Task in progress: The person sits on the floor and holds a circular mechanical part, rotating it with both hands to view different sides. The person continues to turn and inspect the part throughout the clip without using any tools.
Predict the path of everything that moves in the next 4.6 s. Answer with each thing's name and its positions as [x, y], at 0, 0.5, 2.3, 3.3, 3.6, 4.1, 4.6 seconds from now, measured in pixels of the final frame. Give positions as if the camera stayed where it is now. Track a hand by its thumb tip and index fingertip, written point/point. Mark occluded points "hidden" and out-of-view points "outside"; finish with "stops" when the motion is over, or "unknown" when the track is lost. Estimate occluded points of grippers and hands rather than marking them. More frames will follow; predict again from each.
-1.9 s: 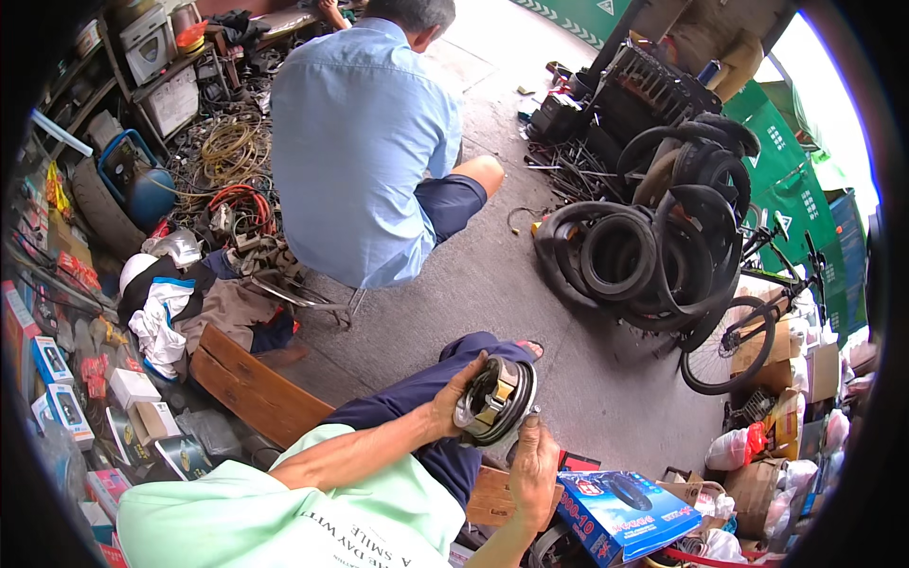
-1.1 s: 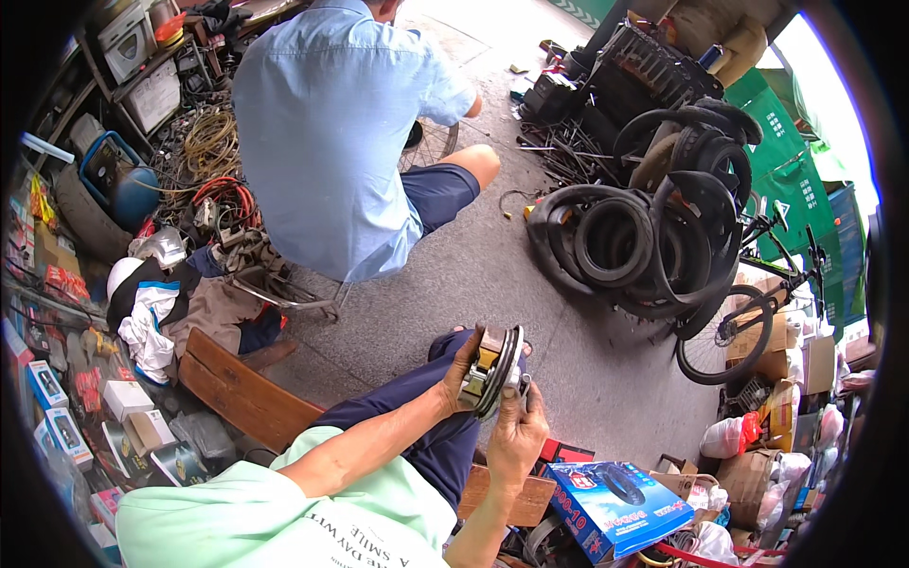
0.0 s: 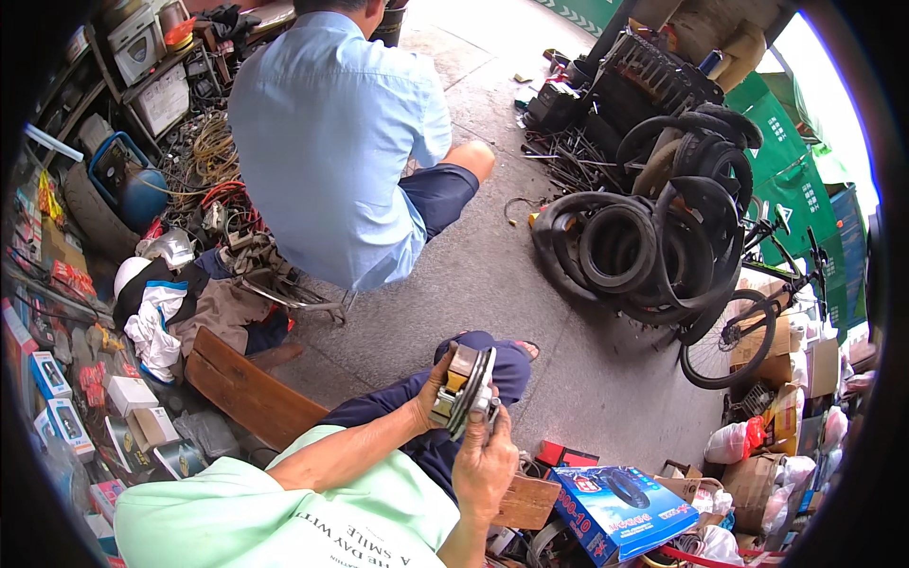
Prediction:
round metal drum brake assembly: [466, 392] [465, 382] [470, 398] [471, 399] [476, 404] [473, 406] [476, 412]
left hand: [445, 351]/[487, 366] [448, 339]/[481, 356] [455, 361]/[490, 370] [453, 352]/[488, 370] [463, 351]/[494, 374] [462, 357]/[491, 378] [468, 362]/[493, 382]
right hand: [477, 408]/[490, 408] [479, 404]/[501, 381] [484, 413]/[504, 392] [494, 423]/[500, 407] [505, 434]/[490, 430] [497, 438]/[497, 424] [499, 446]/[491, 442]

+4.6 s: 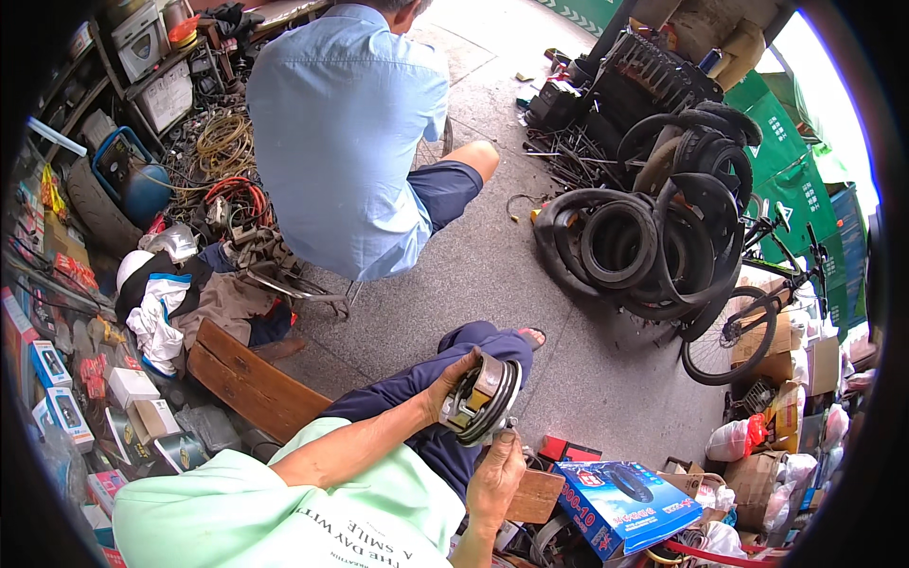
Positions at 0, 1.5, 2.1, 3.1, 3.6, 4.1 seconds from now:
round metal drum brake assembly: [481, 399] [481, 392] [475, 382] [477, 385] [482, 399] [481, 396]
left hand: [473, 349]/[498, 369] [465, 341]/[497, 362] [457, 337]/[490, 357] [459, 339]/[493, 361] [467, 346]/[498, 369] [464, 345]/[495, 366]
right hand: [506, 431]/[496, 429] [492, 425]/[507, 400] [493, 401]/[504, 382] [499, 403]/[498, 392] [498, 423]/[503, 432] [493, 413]/[502, 435]

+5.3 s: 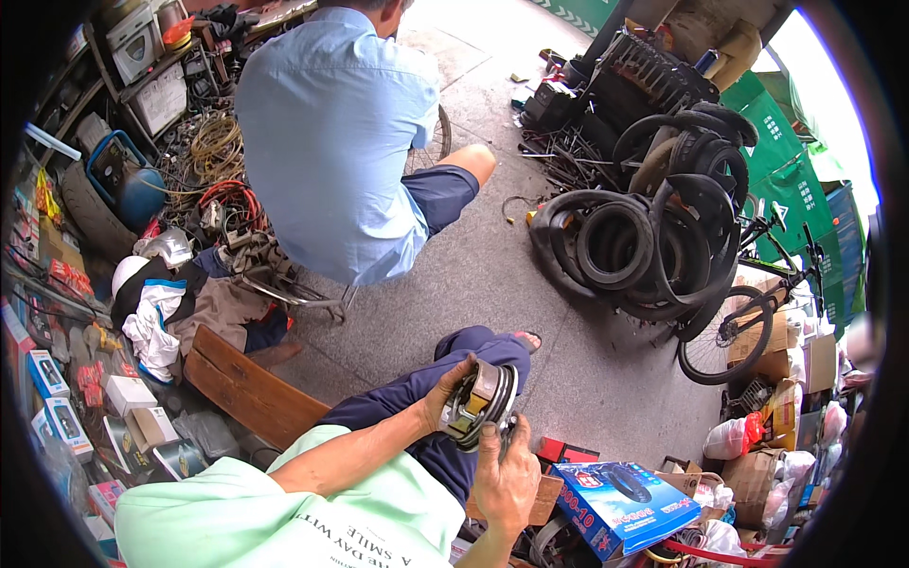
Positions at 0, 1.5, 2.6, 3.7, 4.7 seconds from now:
round metal drum brake assembly: [483, 405] [464, 381] [465, 379] [471, 390] [468, 388]
left hand: [468, 352]/[497, 374] [444, 338]/[483, 348] [446, 340]/[482, 351] [450, 341]/[488, 364] [442, 349]/[484, 365]
right hand: [484, 423]/[521, 419] [485, 400]/[506, 372] [485, 389]/[500, 381] [472, 404]/[509, 412] [475, 417]/[507, 390]

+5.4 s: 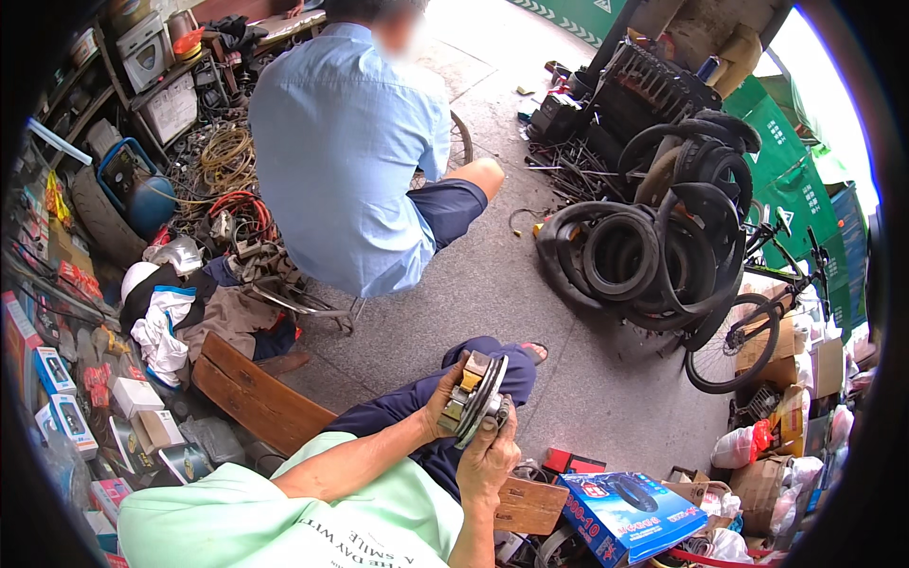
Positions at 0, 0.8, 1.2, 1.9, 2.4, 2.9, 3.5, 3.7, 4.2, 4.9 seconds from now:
right hand: [490, 416]/[504, 401] [484, 435]/[511, 443] [468, 427]/[511, 411] [481, 409]/[502, 405] [476, 406]/[501, 398] [484, 399]/[497, 385] [489, 412]/[499, 404] [489, 410]/[504, 393] [492, 408]/[503, 400] [490, 419]/[511, 393]

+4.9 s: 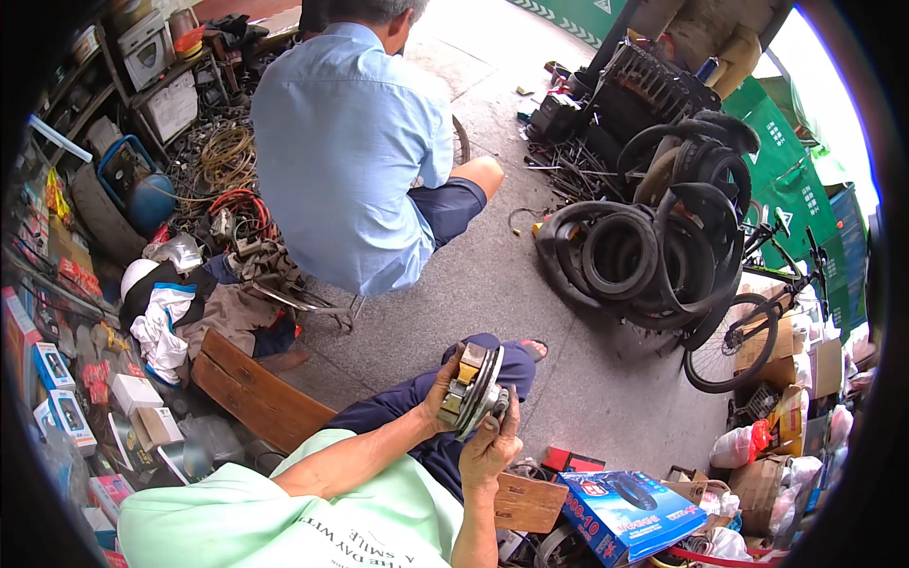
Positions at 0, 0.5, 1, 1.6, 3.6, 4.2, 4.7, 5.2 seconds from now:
right hand: [490, 414]/[511, 389] [492, 404]/[500, 396] [489, 416]/[506, 402] [489, 417]/[511, 398] [485, 433]/[514, 414] [497, 426]/[512, 412] [492, 436]/[511, 415] [489, 427]/[509, 399]

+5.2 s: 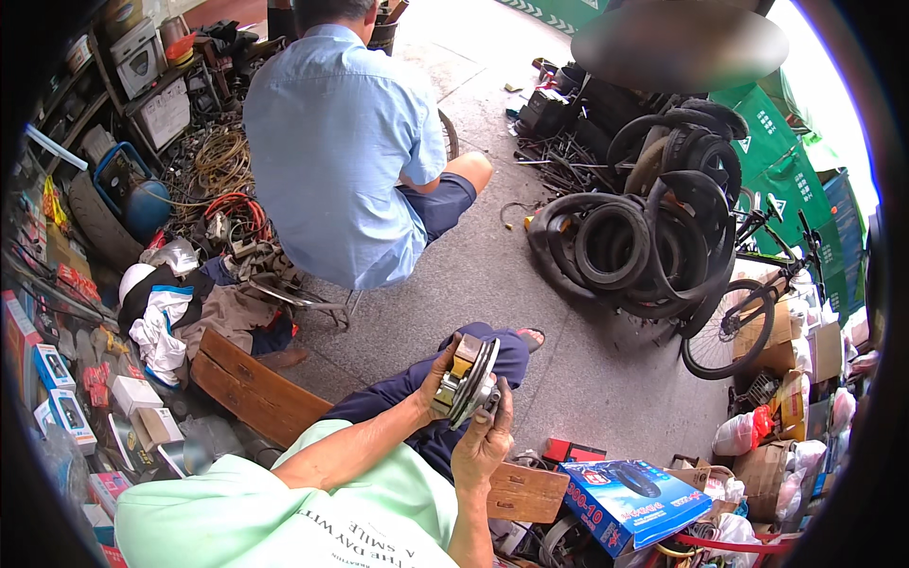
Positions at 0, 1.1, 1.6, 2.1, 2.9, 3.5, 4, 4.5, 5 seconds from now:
round metal drum brake assembly: [467, 381] [464, 385] [517, 379] [505, 377] [467, 356] [463, 362] [465, 360] [467, 360] [488, 388]
left hand: [452, 337]/[485, 356] [452, 351]/[481, 343] [507, 327]/[536, 345] [487, 328]/[522, 346] [438, 335]/[484, 325] [456, 332]/[495, 322] [451, 329]/[478, 325] [454, 324]/[477, 323] [477, 342]/[501, 331]
right hand: [483, 408]/[502, 382] [481, 406]/[502, 379] [554, 412]/[543, 399] [507, 391]/[537, 397] [439, 368]/[512, 359] [436, 384]/[513, 368] [441, 382]/[516, 365] [445, 388]/[517, 367] [482, 420]/[520, 408]

